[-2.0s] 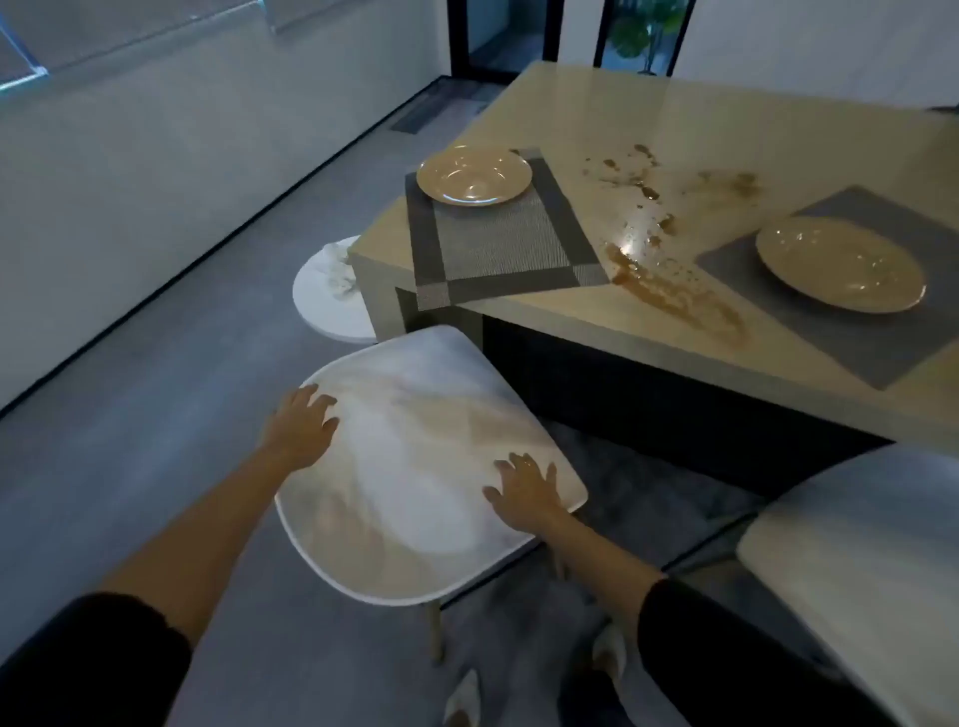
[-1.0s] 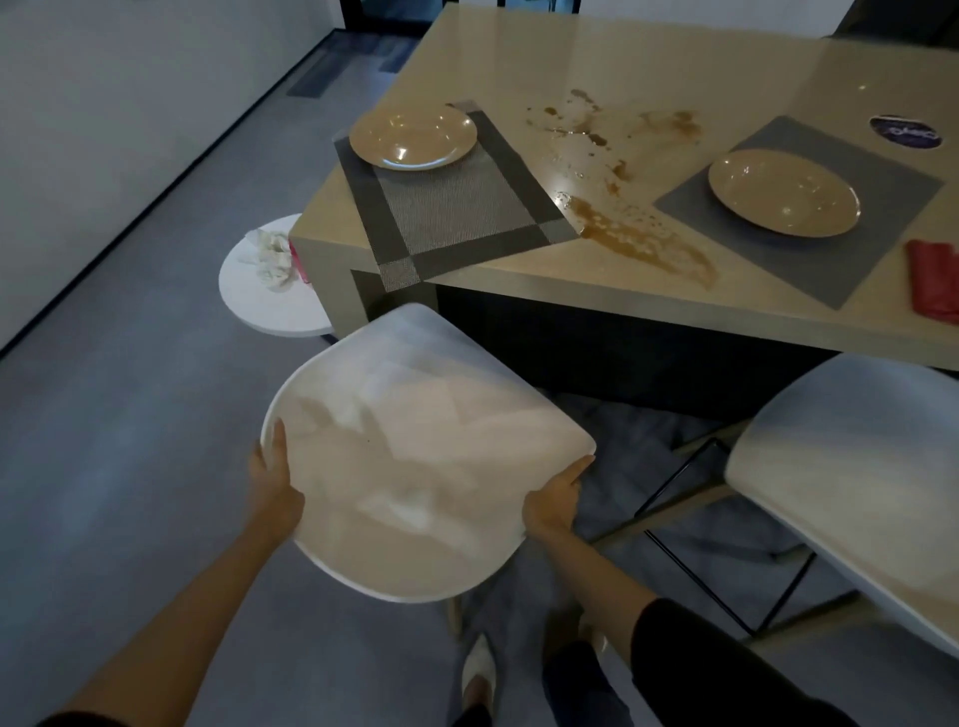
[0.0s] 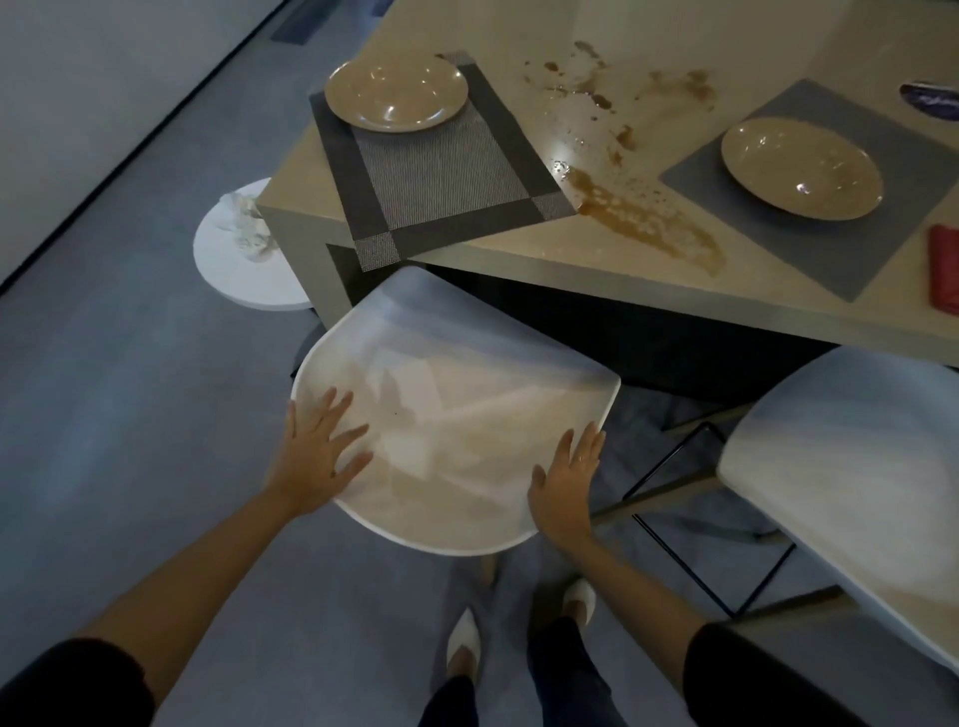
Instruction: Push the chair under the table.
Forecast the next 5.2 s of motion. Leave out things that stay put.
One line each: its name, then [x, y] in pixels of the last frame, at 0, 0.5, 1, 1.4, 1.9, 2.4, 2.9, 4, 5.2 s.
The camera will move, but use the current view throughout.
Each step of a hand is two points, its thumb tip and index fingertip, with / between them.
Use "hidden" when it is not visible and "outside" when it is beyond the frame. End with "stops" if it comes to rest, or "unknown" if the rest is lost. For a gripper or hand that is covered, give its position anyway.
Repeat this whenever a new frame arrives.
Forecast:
white chair with wooden legs: [450, 412] [454, 408] [465, 384] stops
white chair with wooden legs: [866, 480] [866, 480] [866, 480] [866, 480] [866, 480] [866, 480] [957, 525] [923, 496] [862, 479]
left hand: [369, 457]/[364, 435] [384, 518]/[380, 484] [436, 491]/[408, 480] [439, 490]/[412, 470] [471, 466]/[457, 460] [603, 432]/[608, 425] [766, 506]/[763, 525] [795, 461]/[754, 468] [770, 393]/[751, 355]
right hand: [540, 468]/[575, 432] [578, 463]/[590, 415] [598, 408]/[605, 354] [596, 391]/[600, 343] [567, 406]/[584, 384] [719, 412]/[732, 388] [939, 444]/[956, 425] outside outside

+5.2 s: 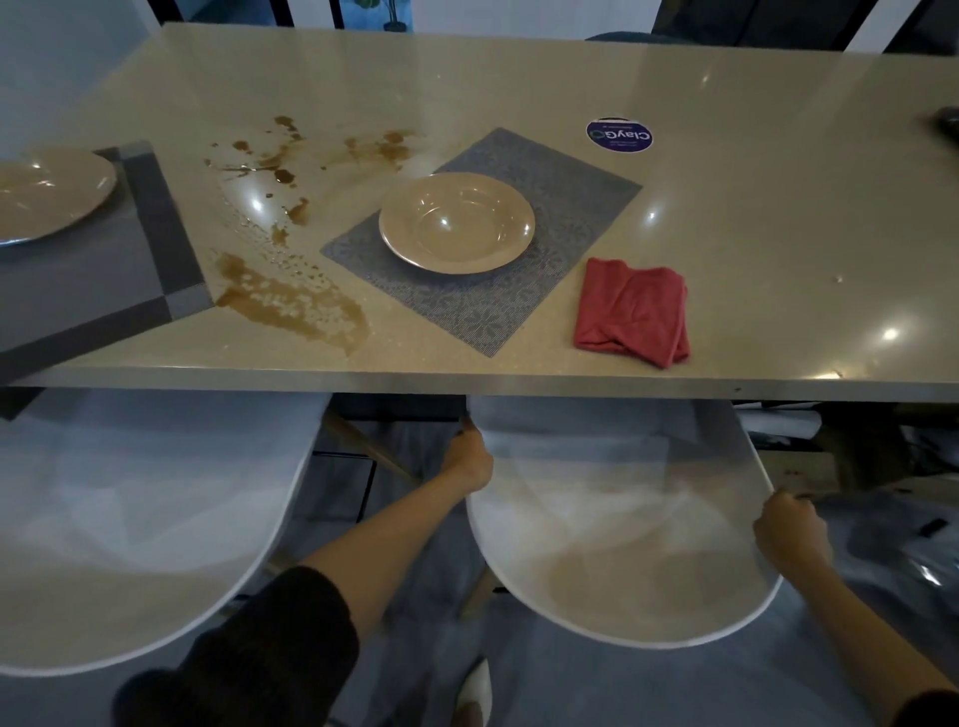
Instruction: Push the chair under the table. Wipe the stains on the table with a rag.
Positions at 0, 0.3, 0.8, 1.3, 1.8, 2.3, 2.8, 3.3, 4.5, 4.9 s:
white chair with wooden legs: [619, 510] [616, 511] [621, 511] [606, 507] [606, 484] stops
red rag: [632, 312] [632, 312] [632, 312] [632, 312] [632, 312] [638, 309] [630, 257] [355, 225] [293, 300] [291, 271]
left hand: [476, 453]/[463, 413] [477, 461]/[467, 440] [464, 484]/[454, 454] [455, 464]/[448, 441] [464, 408]/[459, 412] [345, 328]/[355, 331] [220, 274]/[230, 270] [169, 287]/[170, 279] [144, 290]/[148, 285] [107, 271]/[131, 275]
right hand: [774, 526]/[787, 520] [740, 523]/[763, 486] [594, 498]/[615, 458] [590, 495]/[609, 447] [570, 377]/[574, 375] [584, 313]/[624, 288] [640, 265]/[644, 263] [360, 189]/[358, 196] [244, 324]/[246, 279] [258, 270]/[254, 247]

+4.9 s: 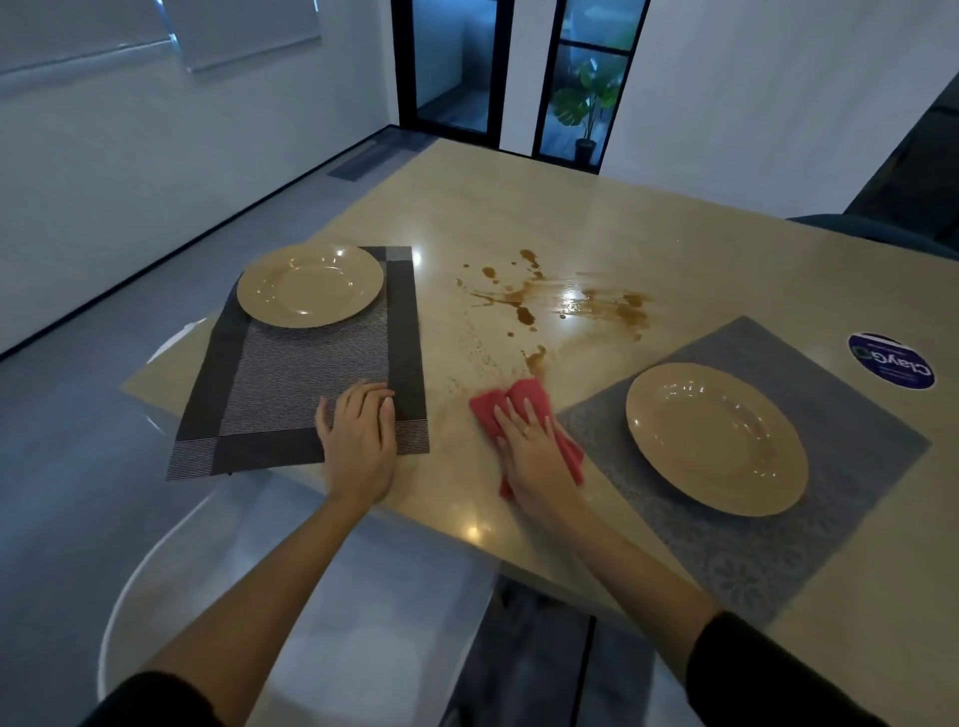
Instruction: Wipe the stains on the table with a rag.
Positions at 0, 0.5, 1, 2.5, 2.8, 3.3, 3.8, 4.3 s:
red rag: [524, 432] [484, 345] [469, 380] [421, 405] [481, 321] [522, 372] [515, 368] [517, 363]
left hand: [381, 401]/[389, 399] [372, 399]/[381, 398] [383, 415]/[385, 399] [340, 410]/[341, 385] [347, 404]/[350, 381] [413, 390]/[409, 376] [415, 391]/[408, 378] [424, 388]/[419, 376]
right hand: [503, 430]/[500, 399] [509, 316]/[495, 313] [434, 389]/[433, 359] [400, 427]/[401, 387] [497, 320]/[495, 293] [494, 391]/[507, 355] [494, 386]/[500, 354] [513, 377]/[503, 354]

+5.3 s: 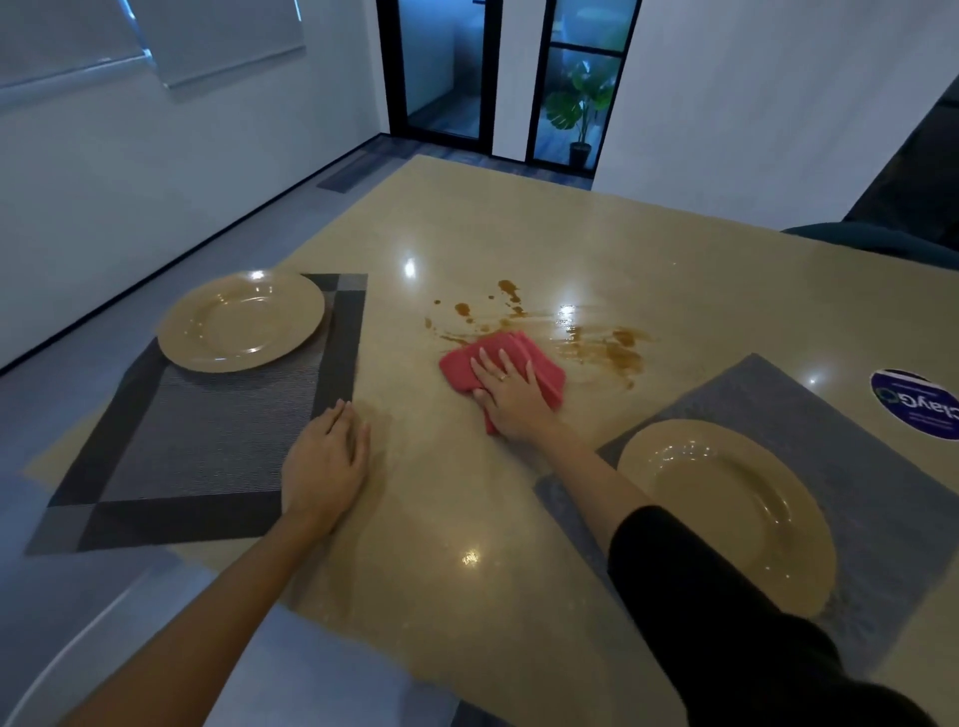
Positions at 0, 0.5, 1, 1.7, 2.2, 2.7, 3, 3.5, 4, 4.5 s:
red rag: [502, 375] [494, 373] [513, 355] [474, 362] [616, 326] [614, 360] [608, 332] [595, 341] [575, 365] [675, 355]
left hand: [362, 423]/[350, 411] [349, 416]/[347, 417] [337, 401]/[339, 410] stops
right hand: [477, 386]/[475, 358] [464, 384]/[469, 354] [488, 357]/[490, 336] [462, 375]/[449, 356] [635, 295]/[622, 297] [593, 366]/[609, 341] [579, 330]/[594, 309] [584, 351]/[580, 330] [583, 350]/[566, 348] [642, 374]/[665, 354]

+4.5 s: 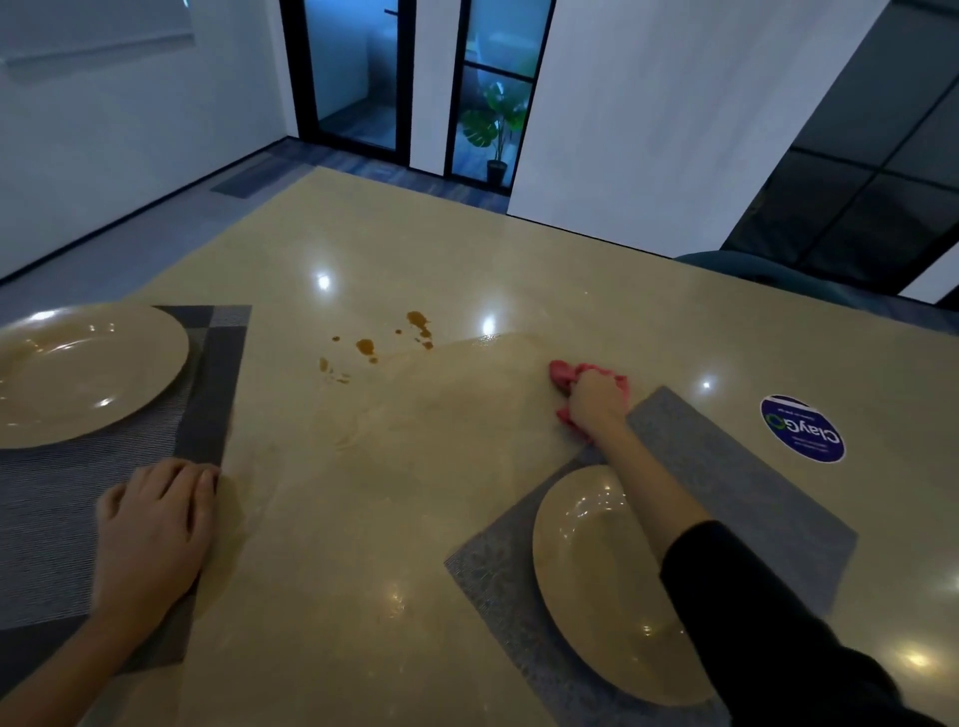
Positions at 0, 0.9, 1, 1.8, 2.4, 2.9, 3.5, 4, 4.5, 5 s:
red rag: [589, 393] [549, 358] [499, 368] [520, 367] [479, 364] [379, 316] [370, 334] [395, 362] [400, 405] [390, 450]
right hand: [558, 414]/[580, 391] [543, 360]/[547, 358] [499, 376]/[501, 363] [518, 368]/[513, 360] [486, 366]/[478, 356] [378, 314]/[373, 308] [356, 340]/[354, 322] [392, 365]/[387, 346] [393, 408]/[393, 391] [402, 431]/[386, 430]

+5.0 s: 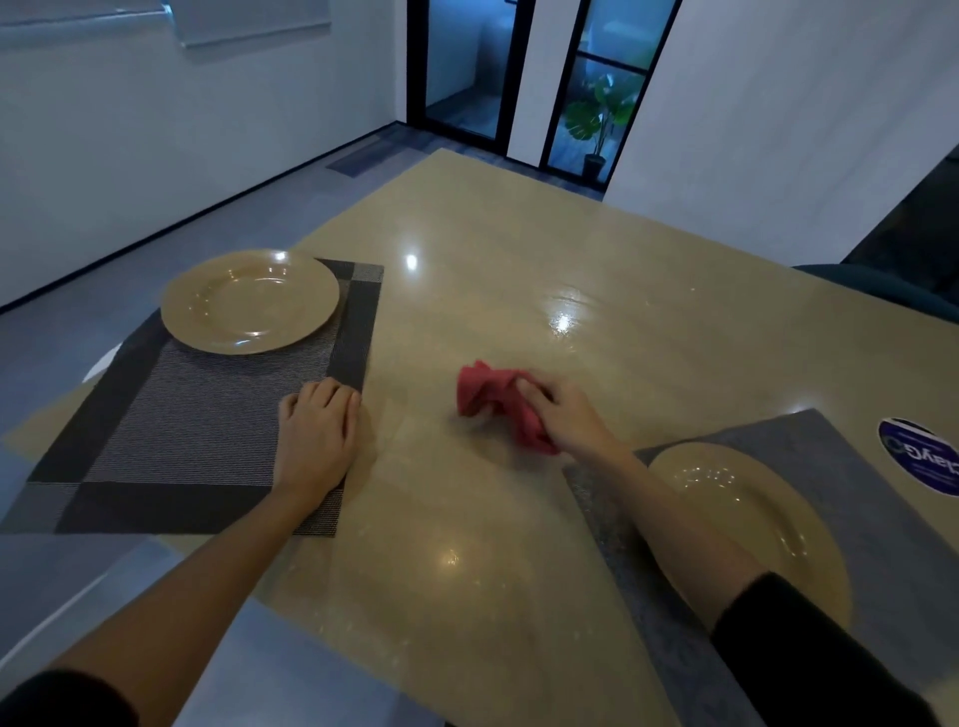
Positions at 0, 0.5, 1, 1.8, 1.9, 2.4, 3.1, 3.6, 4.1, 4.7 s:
red rag: [505, 402] [478, 498] [492, 553] [576, 659] [542, 609] [466, 624] [452, 423] [500, 387] [630, 336] [507, 300]
left hand: [351, 399]/[353, 407] [348, 398]/[350, 413] [349, 402]/[350, 414] [352, 398]/[351, 412] [351, 398]/[350, 412] [351, 400]/[349, 411] [345, 401]/[348, 402] [354, 401]/[358, 392] stops
right hand: [519, 386]/[503, 384] [466, 511]/[457, 457] [461, 584]/[463, 506] [536, 696]/[534, 603] [499, 633]/[508, 554] [428, 657]/[436, 574] [417, 433]/[423, 400] [487, 404]/[472, 372] [612, 335]/[621, 316] [487, 308]/[487, 290]

